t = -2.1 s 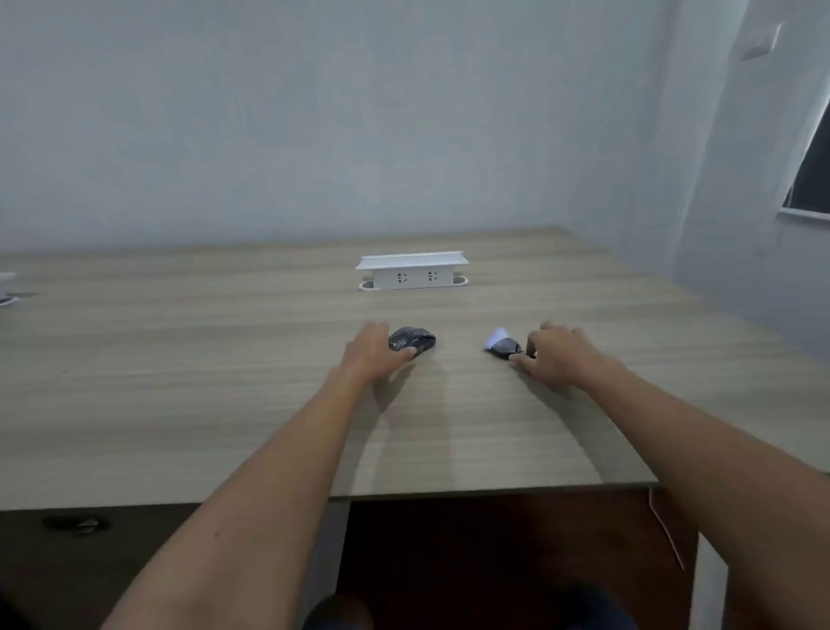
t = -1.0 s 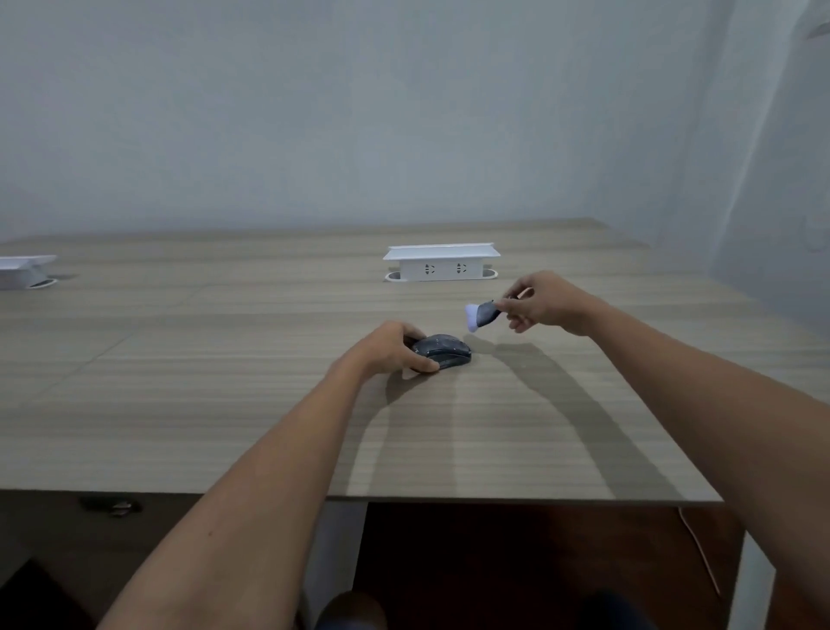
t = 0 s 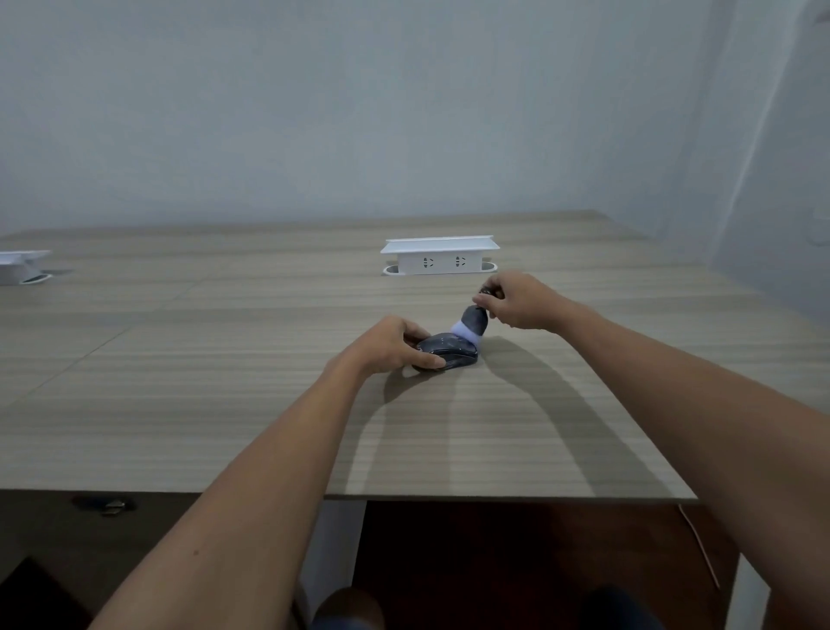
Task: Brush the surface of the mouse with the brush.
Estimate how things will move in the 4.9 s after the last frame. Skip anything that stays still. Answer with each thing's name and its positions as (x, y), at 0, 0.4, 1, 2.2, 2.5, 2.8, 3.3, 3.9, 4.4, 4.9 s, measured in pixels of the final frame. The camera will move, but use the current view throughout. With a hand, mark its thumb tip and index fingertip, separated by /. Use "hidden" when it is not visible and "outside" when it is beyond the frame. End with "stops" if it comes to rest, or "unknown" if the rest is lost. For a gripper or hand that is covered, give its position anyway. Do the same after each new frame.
dark-handled brush with lavender bristles: (475, 318) (484, 322) (469, 318) (475, 319) (461, 316) (466, 318) (457, 315) (486, 325) (477, 324) (490, 329)
right hand: (478, 297)/(487, 307) (478, 302)/(488, 308) (471, 293)/(479, 308) (472, 297)/(483, 314) (467, 291)/(473, 307) (467, 294)/(473, 309) (464, 292)/(468, 307) (485, 303)/(492, 321) (483, 302)/(489, 321) (491, 308)/(497, 326)

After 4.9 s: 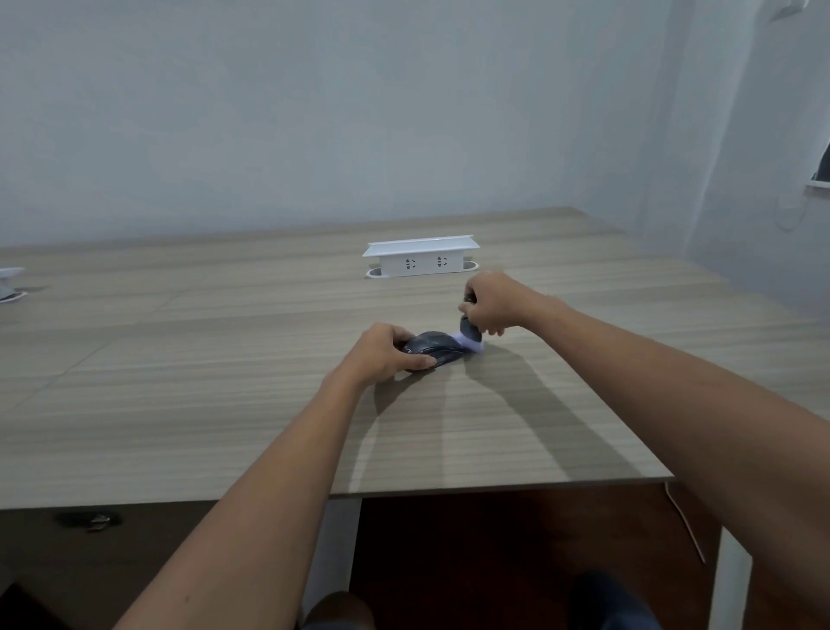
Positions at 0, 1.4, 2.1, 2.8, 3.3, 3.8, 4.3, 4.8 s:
dark-handled brush with lavender bristles: (471, 326) (435, 315) (448, 315) (452, 318) (455, 318) stops
right hand: (471, 305)/(477, 323) (439, 293)/(442, 303) (454, 301)/(455, 310) (450, 301)/(462, 318) (459, 299)/(465, 315) (477, 305)/(475, 319) (476, 305)/(474, 319) (469, 301)/(470, 317)

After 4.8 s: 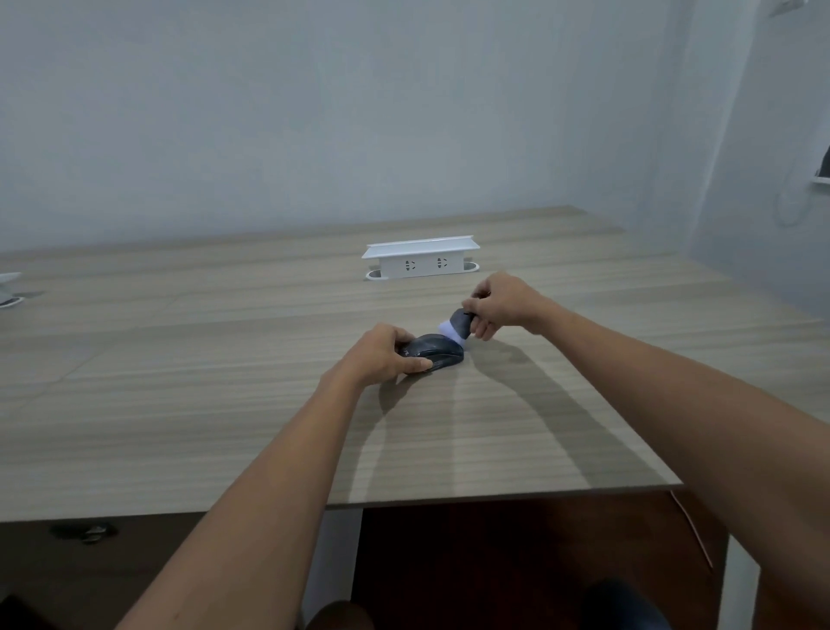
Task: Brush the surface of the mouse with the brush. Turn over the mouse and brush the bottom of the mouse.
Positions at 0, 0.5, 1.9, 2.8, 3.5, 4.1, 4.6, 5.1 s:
black computer mouse: (432, 351) (430, 351) (431, 348) (423, 348) (415, 346) stops
dark-handled brush with lavender bristles: (462, 321) (458, 324) (465, 325) (457, 334) (448, 337) (452, 339) (440, 346) (444, 342)
left hand: (430, 364)/(424, 355) (433, 363)/(422, 356) (437, 361)/(422, 358) (425, 345)/(416, 346) stops
right hand: (470, 304)/(472, 319) (464, 303)/(467, 318) (468, 308)/(473, 325) (462, 334)/(460, 352) (458, 344)/(454, 355) (453, 356)/(449, 358) (449, 351)/(446, 359) (458, 337)/(454, 346)

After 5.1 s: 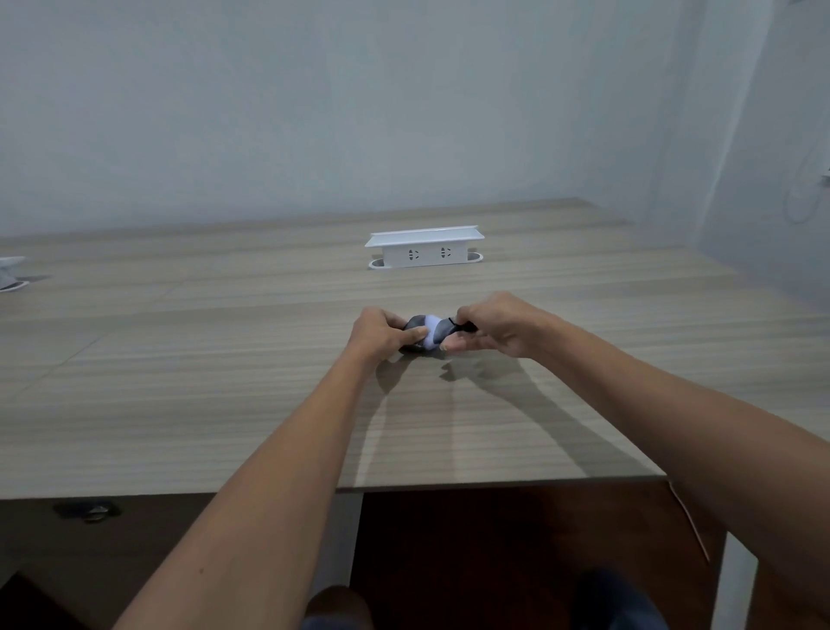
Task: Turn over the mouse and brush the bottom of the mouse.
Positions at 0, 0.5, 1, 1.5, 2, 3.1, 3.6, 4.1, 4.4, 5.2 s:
dark-handled brush with lavender bristles: (446, 330) (455, 320) (453, 330) (448, 312) (456, 308) (441, 302) (441, 307) (436, 311) (448, 314) (466, 317)
left hand: (426, 334)/(414, 340) (426, 331)/(416, 336) (429, 340)/(418, 350) (409, 307)/(404, 331) (393, 345)/(414, 309) (408, 359)/(416, 318) (416, 358)/(416, 338) (417, 363)/(416, 343) (418, 363)/(417, 341) (428, 358)/(414, 348)
right hand: (461, 326)/(456, 334) (458, 321)/(455, 326) (463, 321)/(456, 335) (460, 297)/(457, 304) (469, 289)/(466, 301) (440, 281)/(446, 290) (436, 289)/(445, 300) (437, 291)/(448, 307) (447, 298)/(454, 313) (465, 300)/(475, 312)

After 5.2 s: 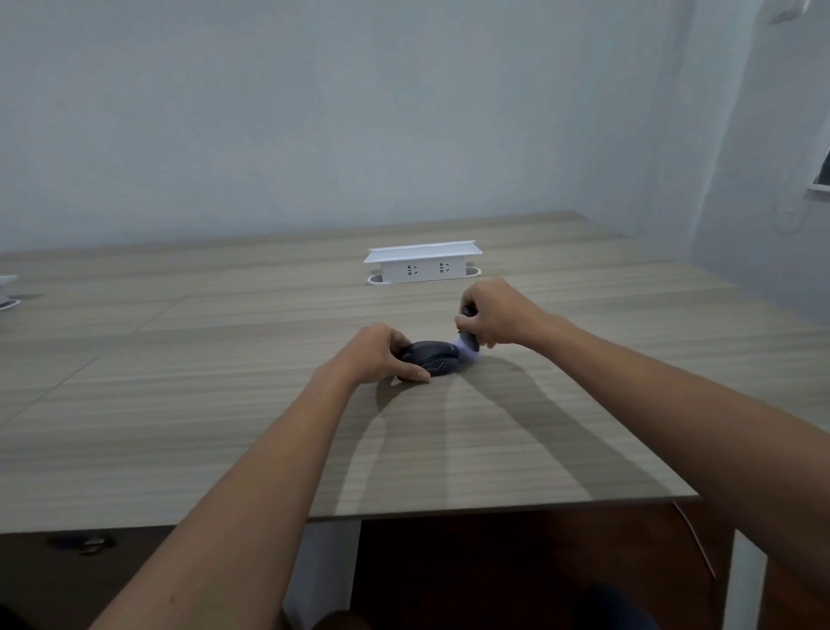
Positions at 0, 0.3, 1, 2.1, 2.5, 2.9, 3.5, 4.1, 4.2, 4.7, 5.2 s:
black computer mouse: (429, 359) (428, 358) (428, 357) (428, 359) (426, 358) (427, 358) (424, 356) (404, 361) stops
dark-handled brush with lavender bristles: (468, 335) (449, 329) (456, 325) (476, 342) (467, 337) (465, 333) (465, 336) (440, 344) (434, 350) (436, 345) (442, 340)
left hand: (431, 377)/(416, 366) (431, 377)/(418, 365) (430, 377)/(419, 364) (427, 376)/(420, 355) (426, 378)/(423, 357) (427, 376)/(422, 360) (431, 374)/(413, 360) (407, 350)/(403, 339) (405, 349)/(404, 339) stops
right hand: (467, 318)/(477, 330) (452, 312)/(456, 325) (459, 305)/(462, 318) (481, 319)/(485, 336) (477, 316)/(477, 335) (473, 318)/(475, 333) (480, 327)/(474, 346) (449, 341)/(446, 358) (447, 347)/(444, 365) (451, 339)/(449, 359) (456, 332)/(454, 353)

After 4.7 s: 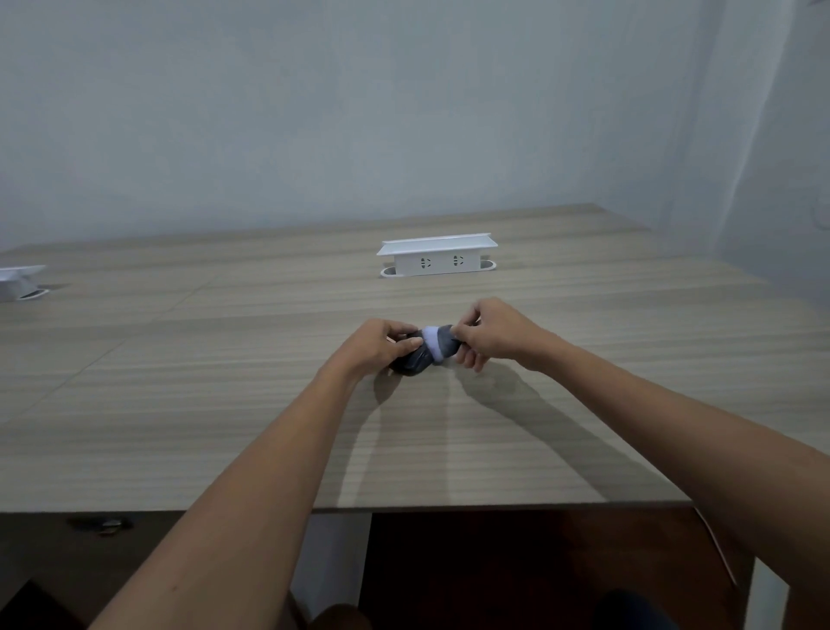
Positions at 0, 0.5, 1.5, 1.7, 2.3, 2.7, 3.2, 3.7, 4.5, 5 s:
dark-handled brush with lavender bristles: (447, 339) (454, 334) (453, 337) (437, 353) (456, 336) (446, 344) (459, 334) (451, 324) (460, 328) (455, 334)
left hand: (416, 340)/(417, 329) (412, 338)/(416, 330) (415, 338)/(417, 331) (412, 338)/(416, 332) (414, 338)/(416, 330) (413, 338)/(417, 332) (420, 335)/(417, 331) (405, 340)/(406, 333) (414, 364)/(422, 326) (412, 361)/(417, 331)
right hand: (464, 333)/(461, 353) (469, 326)/(466, 347) (454, 332)/(457, 360) (444, 359)/(440, 374) (471, 335)/(463, 353) (466, 333)/(461, 346) (476, 328)/(470, 343) (463, 314)/(464, 324) (475, 317)/(476, 327) (467, 321)/(464, 340)

